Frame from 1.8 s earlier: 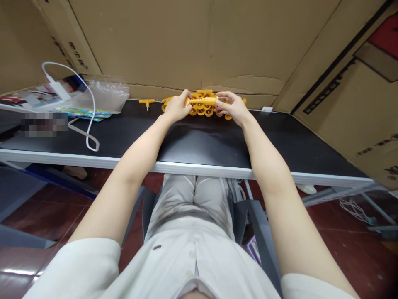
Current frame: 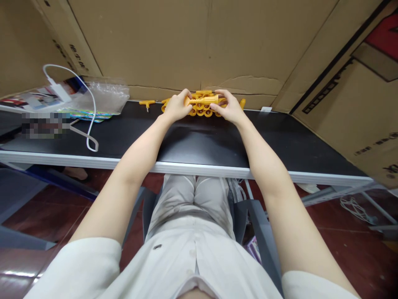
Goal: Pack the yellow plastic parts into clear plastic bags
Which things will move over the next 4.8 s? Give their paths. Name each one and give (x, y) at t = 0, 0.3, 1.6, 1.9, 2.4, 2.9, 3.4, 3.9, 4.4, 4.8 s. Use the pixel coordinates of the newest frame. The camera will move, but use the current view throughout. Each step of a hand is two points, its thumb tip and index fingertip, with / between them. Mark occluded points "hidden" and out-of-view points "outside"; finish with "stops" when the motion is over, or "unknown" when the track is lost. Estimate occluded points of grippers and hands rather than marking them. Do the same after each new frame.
left hand: (187, 107)/(191, 100) (189, 108)/(192, 102) (191, 108)/(193, 102) (189, 108)/(195, 99) (195, 109)/(194, 103) (193, 109)/(196, 100) (196, 108)/(197, 100) (194, 112)/(195, 104) (195, 109)/(195, 102) (195, 107)/(198, 97)
right hand: (205, 103)/(210, 96) (208, 105)/(206, 101) (206, 109)/(206, 108) (205, 111)/(208, 111) (211, 105)/(208, 101) (210, 108)/(208, 105) (209, 108)/(208, 104) (211, 104)/(207, 102) (210, 104)/(208, 103) (208, 108)/(208, 106)

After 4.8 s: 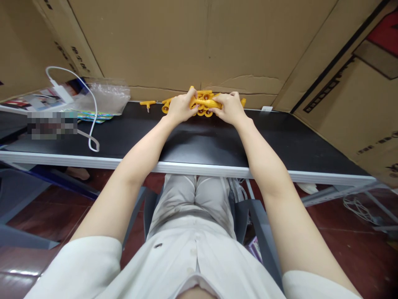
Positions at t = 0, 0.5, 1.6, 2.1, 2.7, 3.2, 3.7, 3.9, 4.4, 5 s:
yellow plastic corkscrew: (207, 103) (207, 103) (206, 103) (207, 103) (207, 103) (207, 90) (200, 75) (195, 90) stops
left hand: (195, 107)/(198, 97) (196, 109)/(196, 100) (195, 109)/(195, 101) (195, 110)/(196, 99) (194, 109)/(196, 98) (195, 96)/(191, 82) (182, 101)/(184, 102) (180, 102)/(183, 103) stops
right hand: (208, 108)/(208, 106) (207, 108)/(207, 103) (211, 110)/(207, 105) (211, 109)/(209, 105) (205, 105)/(208, 103) (216, 80)/(216, 88) (192, 83)/(193, 80) (192, 96)/(191, 93) (191, 100)/(191, 95) (216, 80)/(221, 71)

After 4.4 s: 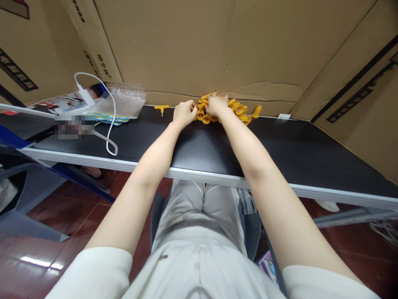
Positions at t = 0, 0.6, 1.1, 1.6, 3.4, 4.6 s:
yellow T-handle with metal screw: (162, 109) (162, 109) (162, 109) (162, 109) (165, 115) (187, 73)
left hand: (193, 109)/(197, 109) (194, 109)/(196, 110) (196, 109)/(198, 111) (195, 109)/(197, 110) (169, 122)/(167, 116) (184, 83)/(186, 80)
right hand: (204, 106)/(204, 101) (233, 88)/(238, 79) (255, 115)/(257, 108) unknown

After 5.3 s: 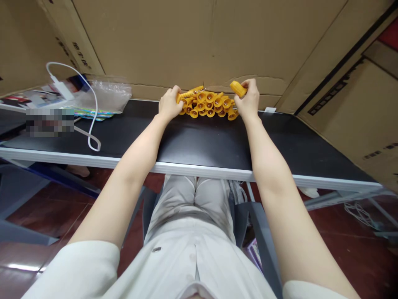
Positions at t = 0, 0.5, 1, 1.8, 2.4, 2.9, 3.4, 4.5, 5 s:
yellow T-handle with metal screw: (183, 96) (187, 99) (189, 100) stops
yellow plastic corkscrew sleeve: (238, 89) (217, 98) (218, 99) (211, 101) stops
left hand: (180, 104)/(182, 95) (183, 108)/(186, 98) (186, 108)/(189, 97) (187, 109)/(190, 99) stops
right hand: (236, 97)/(236, 87) (216, 103)/(213, 95) (219, 104)/(213, 96) (212, 108)/(205, 99) (205, 109)/(206, 96) (207, 93)/(214, 105) (211, 87)/(210, 104) (213, 87)/(210, 104) (207, 103)/(210, 100)

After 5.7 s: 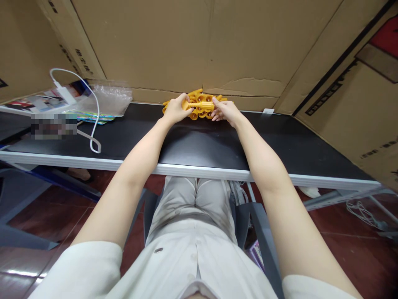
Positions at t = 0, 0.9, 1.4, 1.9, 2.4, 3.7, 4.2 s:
yellow T-handle with metal screw: (190, 105) (189, 104) (190, 105) (190, 104) (190, 105) (191, 103) (207, 71)
yellow plastic corkscrew sleeve: (206, 105) (206, 104) (207, 105) (206, 104) (206, 105) (207, 102) (221, 74)
left hand: (191, 110)/(190, 103) (192, 109)/(190, 104) (192, 110)/(190, 104) (193, 108)/(189, 104) (190, 110)/(189, 104) (190, 110)/(191, 103) (182, 99)/(176, 83)
right hand: (207, 92)/(209, 108) (206, 95)/(210, 107) (210, 89)/(207, 107) (205, 104)/(208, 103) (205, 98)/(210, 106) (209, 98)/(210, 99) (212, 73)/(216, 68)

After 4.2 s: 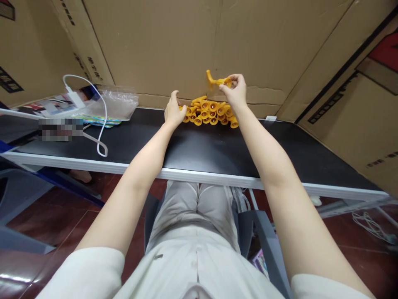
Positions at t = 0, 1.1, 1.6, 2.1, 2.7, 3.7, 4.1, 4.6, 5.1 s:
yellow T-handle with metal screw: (212, 80) (194, 100) (211, 103) (225, 105) stops
yellow plastic corkscrew sleeve: (225, 82) (197, 106) hidden hidden hidden hidden hidden hidden hidden
pile of yellow plastic corkscrews: (205, 114) (205, 114) (224, 115) (237, 117) stops
clear plastic bag with colorful header: hidden hidden hidden hidden (120, 107) hidden hidden (165, 116) (166, 117)
yellow plastic corkscrew: hidden hidden hidden hidden (200, 116) (200, 116) (200, 116) (197, 113) (195, 105)
left hand: (187, 106)/(182, 90) (179, 114)/(180, 108) (201, 117)/(200, 110) unknown
right hand: (217, 81)/(220, 76) (195, 107)/(193, 108) (214, 113)/(210, 111) (227, 118)/(223, 113) (225, 119)/(222, 115) (224, 117)/(218, 110) (201, 115)/(201, 112) (198, 120)/(196, 115) (199, 112)/(197, 107)

